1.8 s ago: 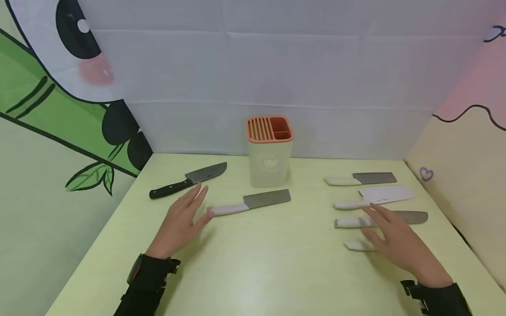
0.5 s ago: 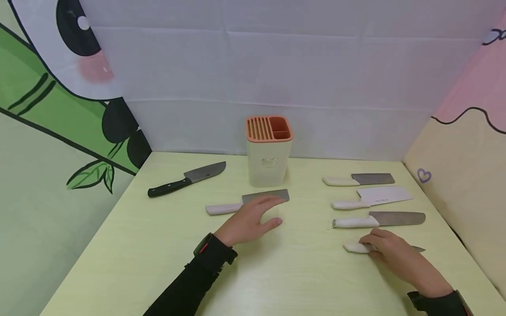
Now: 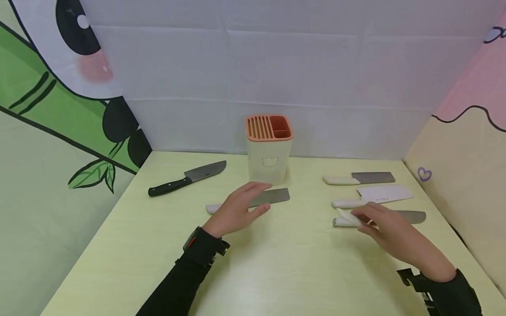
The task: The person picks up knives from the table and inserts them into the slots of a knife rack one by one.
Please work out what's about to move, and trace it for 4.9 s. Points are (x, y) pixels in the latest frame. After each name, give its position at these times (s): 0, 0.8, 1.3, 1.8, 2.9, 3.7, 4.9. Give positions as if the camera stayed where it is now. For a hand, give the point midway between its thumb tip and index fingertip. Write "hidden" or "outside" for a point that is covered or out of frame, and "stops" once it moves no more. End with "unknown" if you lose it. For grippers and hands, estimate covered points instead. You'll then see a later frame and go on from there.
small white-handled paring knife: (357, 220) (295, 170) (274, 169) (276, 168) (273, 172) (269, 168) (269, 140)
left hand: (263, 196) (244, 177) (243, 176) (244, 167) (271, 150) (266, 147) (267, 118)
right hand: (347, 223) (287, 163) (267, 165) (268, 164) (264, 165) (285, 140) (265, 153)

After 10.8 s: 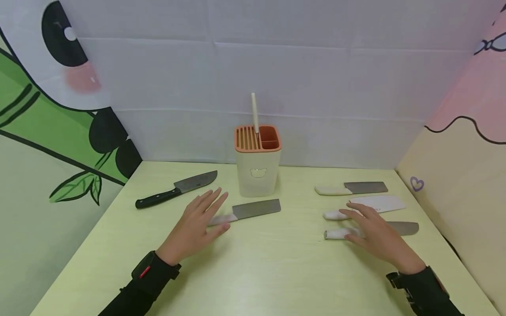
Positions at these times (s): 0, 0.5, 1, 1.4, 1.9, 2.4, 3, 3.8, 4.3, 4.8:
large knife with gray blade and metal-capped white handle: (372, 231) (372, 231) (371, 231) (369, 232) (347, 218) (314, 198) (267, 175) (266, 177) stops
left hand: (219, 210) (244, 228) unknown
right hand: (336, 223) (339, 231) (340, 233) (339, 232) (332, 218) (303, 194) (264, 163) (263, 163) stops

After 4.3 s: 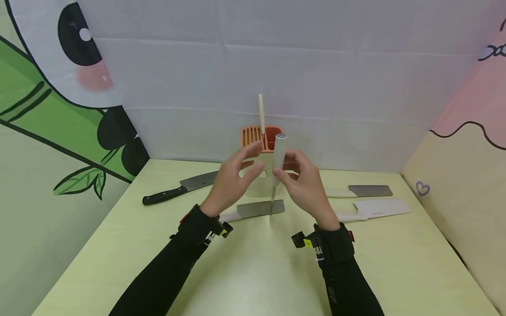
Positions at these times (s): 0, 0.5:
left hand: (254, 154) (276, 141)

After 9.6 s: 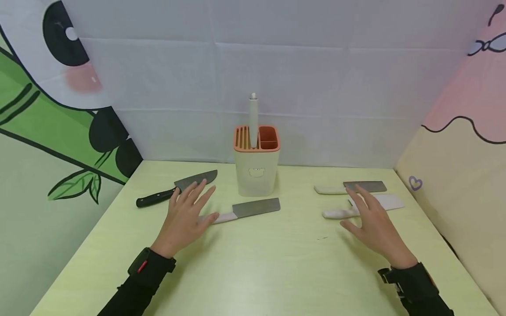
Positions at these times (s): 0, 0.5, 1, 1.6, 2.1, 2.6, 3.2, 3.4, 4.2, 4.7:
all-white cleaver: (367, 205) (367, 205) (367, 205) (365, 204) (365, 203) (334, 196) (317, 188) (305, 184) (282, 183) (280, 185)
left hand: (207, 201) (208, 203) (222, 206) (246, 209) (250, 208) (249, 191) (250, 165) (248, 158) (247, 156) (252, 156)
right hand: (336, 206) (335, 208) (329, 212) (330, 215) (329, 213) (322, 196) (298, 176) (293, 167) (275, 164) (272, 165)

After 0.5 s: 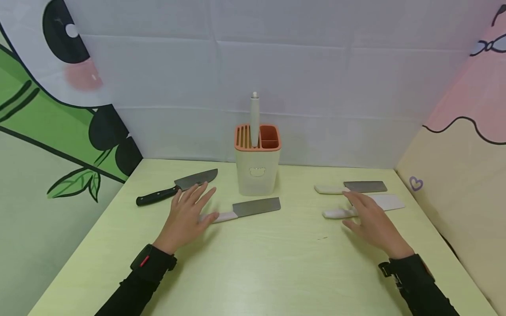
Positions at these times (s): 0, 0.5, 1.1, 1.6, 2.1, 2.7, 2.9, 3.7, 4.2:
all-white cleaver: (368, 205) (368, 205) (367, 204) (367, 203) (336, 196) (320, 188) (308, 184) (285, 183) (283, 185)
left hand: (208, 202) (222, 205) (246, 209) (251, 207) (250, 190) (251, 164) (249, 157) (248, 155) (254, 155)
right hand: (336, 208) (330, 212) (330, 215) (329, 213) (323, 196) (299, 176) (294, 167) (277, 163) (274, 165)

